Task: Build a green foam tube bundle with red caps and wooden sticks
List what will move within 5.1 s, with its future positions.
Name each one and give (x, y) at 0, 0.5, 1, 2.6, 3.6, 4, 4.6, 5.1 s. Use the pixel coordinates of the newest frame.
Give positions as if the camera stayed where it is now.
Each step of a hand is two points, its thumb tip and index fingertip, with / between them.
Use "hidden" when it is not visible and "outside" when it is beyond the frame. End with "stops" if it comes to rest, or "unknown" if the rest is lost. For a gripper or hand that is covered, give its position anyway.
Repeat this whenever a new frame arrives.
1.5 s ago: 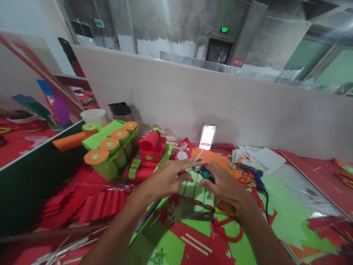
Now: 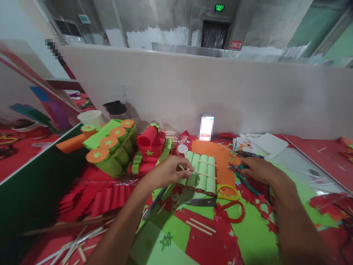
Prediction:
thin wooden stick: (199, 173) (195, 185) hidden hidden (189, 201) (188, 199) (197, 203) (199, 200)
left hand: (192, 173)/(193, 175) (198, 188)/(199, 191) (211, 218)/(210, 218) (174, 199)/(175, 196) (178, 209)/(178, 211) (173, 212)/(173, 215) (203, 219)/(198, 210) (203, 211)/(196, 193)
right hand: (244, 172)/(243, 171) (229, 168)/(226, 168) (203, 191)/(198, 185) (180, 225)/(179, 224) (201, 209)/(199, 207) (194, 215)/(191, 213) (194, 219)/(193, 198) (198, 216)/(199, 196)

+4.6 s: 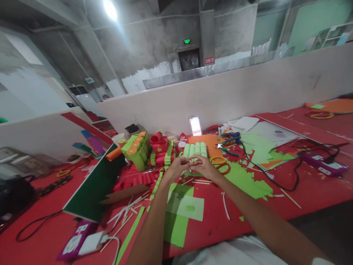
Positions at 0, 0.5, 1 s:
thin wooden stick: (191, 160) (191, 158) (183, 159)
left hand: (194, 165)/(193, 165) (193, 160)/(189, 156) (182, 156)/(180, 153)

